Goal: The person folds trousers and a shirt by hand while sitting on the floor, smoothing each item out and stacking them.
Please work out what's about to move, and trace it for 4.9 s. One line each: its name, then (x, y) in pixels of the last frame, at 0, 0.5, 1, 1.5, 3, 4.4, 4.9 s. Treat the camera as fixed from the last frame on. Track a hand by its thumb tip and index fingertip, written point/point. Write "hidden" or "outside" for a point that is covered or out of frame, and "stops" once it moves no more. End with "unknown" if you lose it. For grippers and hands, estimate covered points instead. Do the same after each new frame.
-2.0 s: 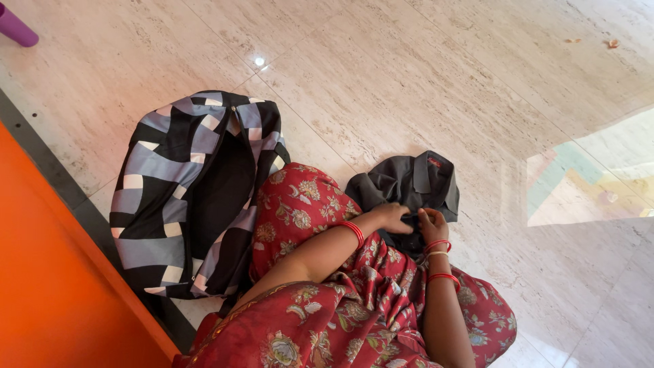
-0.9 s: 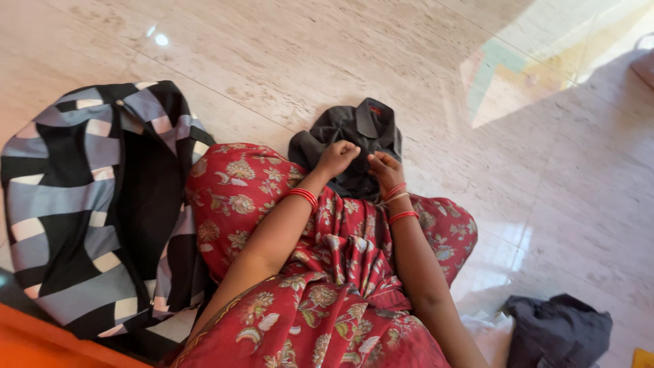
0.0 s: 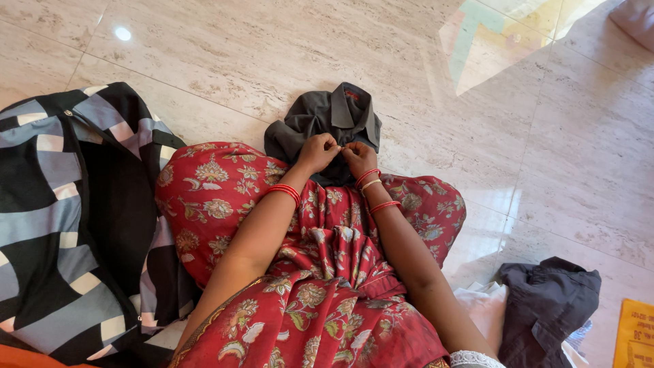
left hand: (339, 147)/(333, 147) (339, 144)/(335, 145) (338, 147)/(332, 150) (342, 140)/(329, 151) (335, 139)/(334, 135) (339, 142)/(340, 130) (340, 142)/(340, 131)

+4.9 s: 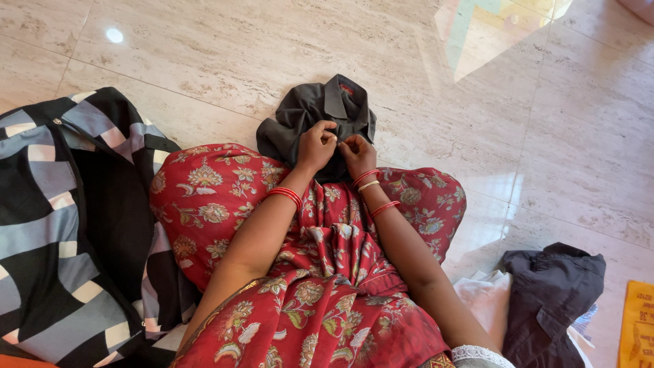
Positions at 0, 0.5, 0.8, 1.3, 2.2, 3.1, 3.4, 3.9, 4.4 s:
dark grey collared shirt: (321, 122) (320, 123) (320, 122) (319, 123) (336, 121) (336, 114) (334, 114) (332, 120) (327, 118)
left hand: (334, 136)/(334, 124) (331, 139)/(330, 127) (329, 139)/(328, 126) (334, 139)/(328, 131) (325, 128)/(318, 123) (330, 135)/(330, 126) (333, 133)/(332, 130) (313, 160)/(310, 149) (329, 157)/(333, 152)
right hand: (341, 143)/(344, 144) (337, 146)/(340, 144) (337, 147)/(341, 144) (342, 141)/(344, 140) (357, 129)/(365, 114) (350, 135)/(348, 133) (345, 135)/(344, 133) (351, 170)/(356, 158) (341, 161)/(342, 161)

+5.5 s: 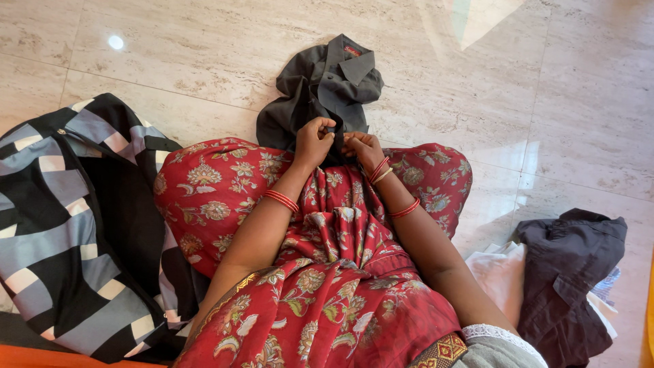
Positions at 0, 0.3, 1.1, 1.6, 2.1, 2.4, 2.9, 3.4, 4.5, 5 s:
left hand: (332, 134)/(333, 124) (334, 136)/(333, 127) (338, 139)/(329, 127) (335, 138)/(328, 125) (331, 137)/(326, 123) (336, 134)/(332, 122) (309, 97)/(308, 78) (327, 130)/(312, 130) (332, 130)/(331, 133) (332, 131)/(329, 135)

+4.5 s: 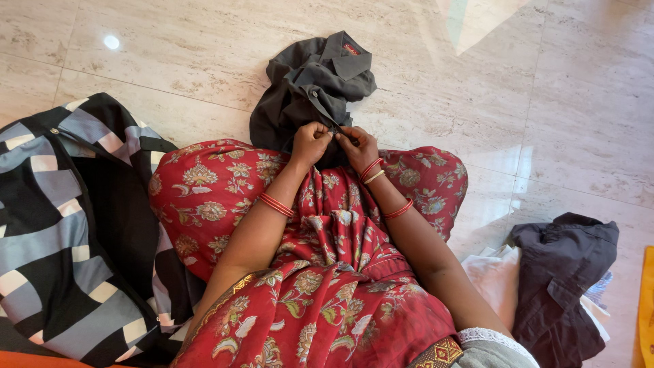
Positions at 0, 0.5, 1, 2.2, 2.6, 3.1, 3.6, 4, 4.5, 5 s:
dark grey collared shirt: (312, 96) (312, 97) (309, 94) (308, 98) (307, 110) (312, 104) (305, 100) stops
left hand: (330, 133)/(329, 136) (330, 134)/(327, 137) (332, 134)/(333, 133) (333, 134)/(334, 137) (312, 112)/(316, 116) (303, 89)/(297, 79) (303, 110)/(302, 105) (318, 113)/(314, 104) (325, 115)/(322, 115) (326, 116)/(323, 120)
right hand: (338, 136)/(338, 131) (348, 131)/(340, 132) (338, 136)/(338, 133) (344, 133)/(342, 134) (324, 153)/(336, 141) (336, 148)/(342, 144) (342, 129)/(351, 113) (327, 117)/(334, 105) (333, 119)/(337, 111) (335, 118)/(338, 113)

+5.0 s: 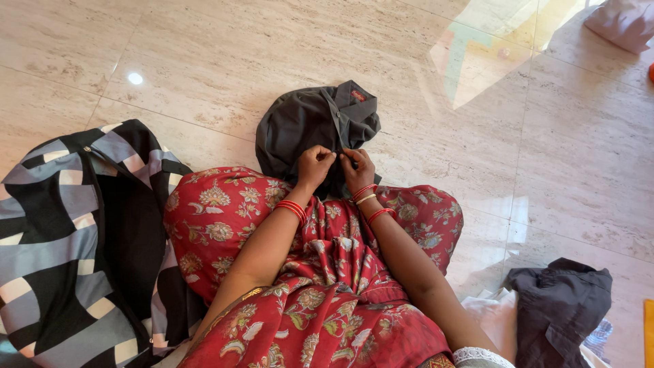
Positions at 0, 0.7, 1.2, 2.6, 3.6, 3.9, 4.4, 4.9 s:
dark grey collared shirt: (317, 134) (317, 134) (316, 131) (325, 135) (324, 98) (324, 97) (308, 73) (302, 85)
left hand: (334, 153)/(331, 156) (335, 158)/(333, 157) (332, 156)/(328, 164) (279, 118)/(280, 120) (291, 108)/(282, 96) (323, 155)/(310, 148) (273, 142)/(244, 124) (305, 180)/(305, 142)
right hand: (343, 155)/(345, 150) (341, 160)/(341, 158) (336, 162)/(339, 157) (367, 155)/(368, 149) (375, 157)/(386, 146) (359, 186)/(367, 167) (328, 197)/(323, 194) (368, 149)/(377, 124)

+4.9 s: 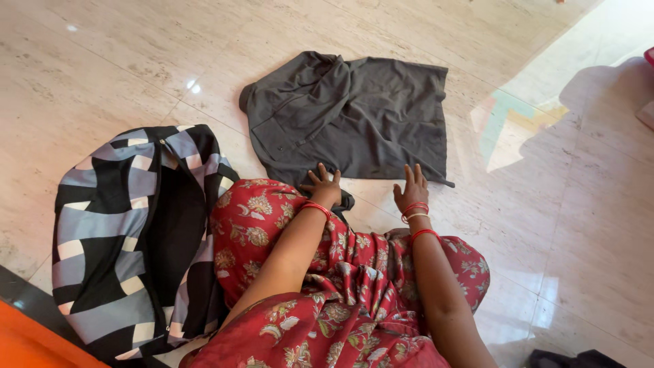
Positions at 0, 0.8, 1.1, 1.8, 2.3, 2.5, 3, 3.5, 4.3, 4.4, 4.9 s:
dark grey collared shirt: (347, 120) (354, 130) (351, 133) (355, 135) (357, 139) (356, 138) (364, 141) (368, 145) (362, 144) (364, 140) (362, 137)
left hand: (333, 205)/(338, 170) (303, 167)/(283, 160) (313, 173)/(298, 155) (314, 182)/(293, 164) (330, 169)/(309, 149) (335, 176)/(314, 149) (308, 153)/(305, 152) (312, 144)/(293, 125) (302, 168)/(295, 166) (301, 155)/(294, 155) (296, 160)/(287, 163)
right hand: (395, 187)/(407, 166) (405, 207)/(409, 198) (401, 215)/(409, 207) (403, 215)/(423, 213) (403, 183)/(419, 164) (400, 184)/(420, 172) (411, 184)/(437, 177) (410, 183)/(429, 173) (383, 207)/(386, 201) (392, 198)/(394, 192) (413, 198)/(410, 196)

